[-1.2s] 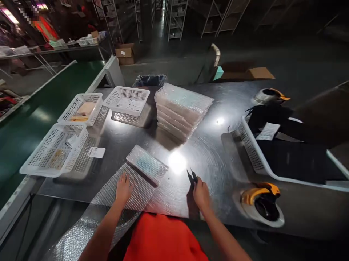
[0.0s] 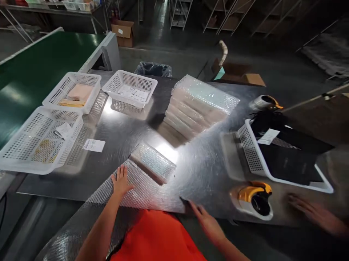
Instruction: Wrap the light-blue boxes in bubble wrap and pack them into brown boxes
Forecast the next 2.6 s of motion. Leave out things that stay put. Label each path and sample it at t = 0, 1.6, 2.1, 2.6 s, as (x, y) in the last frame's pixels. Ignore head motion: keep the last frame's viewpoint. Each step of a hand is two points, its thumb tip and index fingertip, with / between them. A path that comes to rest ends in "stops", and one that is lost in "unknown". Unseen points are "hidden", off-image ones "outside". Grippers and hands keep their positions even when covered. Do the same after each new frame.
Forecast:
bubble-wrapped light-blue box: (153, 162) (160, 168) (167, 174) (173, 180)
bubble wrap sheet: (104, 214) hidden (111, 197) (111, 197)
left hand: (132, 185)/(126, 167) (156, 164)/(153, 160) unknown

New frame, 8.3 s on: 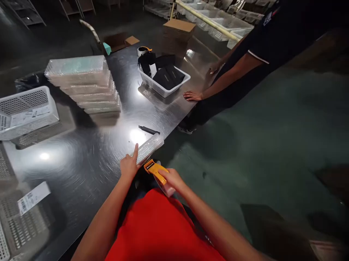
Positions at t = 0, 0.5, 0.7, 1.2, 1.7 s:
yellow tape dispenser: (159, 175) (177, 171) (181, 167) (141, 164) (144, 168)
left hand: (141, 163)/(136, 146) (141, 164)/(136, 147) (140, 166)/(130, 152) (137, 166)/(131, 161) (137, 163)/(128, 156)
right hand: (159, 172)/(161, 179) (165, 164)/(166, 168) (180, 164)/(182, 171) (139, 158)/(142, 164) (146, 167)/(150, 173)

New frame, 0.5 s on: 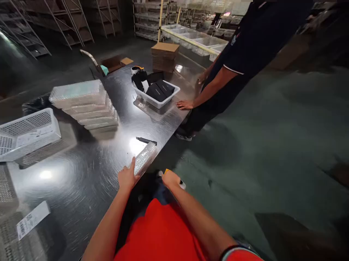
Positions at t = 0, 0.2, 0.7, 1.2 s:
yellow tape dispenser: (173, 178) (177, 174) (136, 173) (139, 177)
left hand: (137, 174)/(132, 157) (136, 175)/(126, 162) (134, 176)/(128, 171) (134, 173)/(125, 166)
right hand: (161, 172)/(162, 176) (175, 171)/(178, 178) (134, 167)/(137, 173) (141, 176)/(146, 182)

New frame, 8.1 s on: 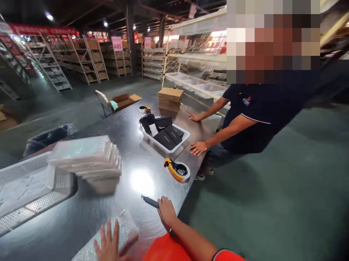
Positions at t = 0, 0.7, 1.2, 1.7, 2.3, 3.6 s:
bubble-wrapped light-blue box: (109, 241) (105, 245) (106, 249) (109, 250) (109, 245) (112, 249)
bubble-wrapped light-blue box: (80, 149) (80, 149) (80, 149) (80, 149) (86, 149) (106, 214)
black utility knife: (153, 203) (143, 157) (141, 155) (140, 150) (142, 147) (142, 147)
left hand: (122, 256)/(117, 224) (117, 253)/(118, 227) (115, 254)/(118, 230) (120, 248)/(120, 227) (113, 244)/(117, 223) outside/(121, 224)
right hand: (158, 210)/(155, 203) (144, 159)/(143, 161) (139, 156)/(142, 159) (141, 151)/(140, 151) (75, 156)/(74, 138) (101, 220)/(95, 215)

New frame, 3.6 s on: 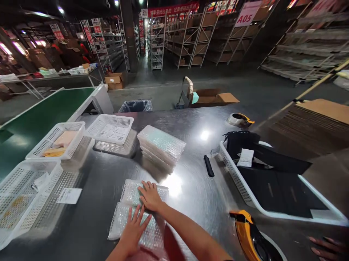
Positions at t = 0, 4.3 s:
bubble-wrapped light-blue box: (136, 224) (141, 190)
bubble-wrapped light-blue box: (143, 194) (151, 167)
left hand: (136, 244)/(150, 215) (149, 187)/(148, 175)
right hand: (140, 197)/(138, 188) outside

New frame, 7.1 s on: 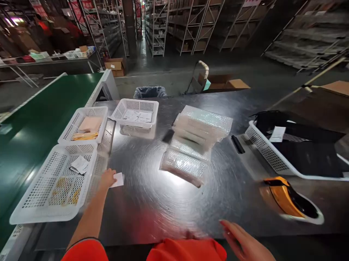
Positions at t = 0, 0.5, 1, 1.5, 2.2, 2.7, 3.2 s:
white shipping label: (116, 180) (185, 222) (219, 212) (226, 218) (255, 229) (226, 221) (214, 221)
left hand: (119, 176)/(117, 176) (182, 206)/(180, 203) (206, 198)/(214, 200) (206, 200)/(225, 211) (240, 238)/(234, 221) (223, 227)/(225, 241) (159, 185)/(160, 177)
right hand: (224, 232)/(217, 224) (194, 210)/(192, 204) (240, 231)/(234, 236) (257, 243)/(249, 240) (279, 198)/(267, 202) (241, 194)/(230, 188) (333, 257)/(327, 259)

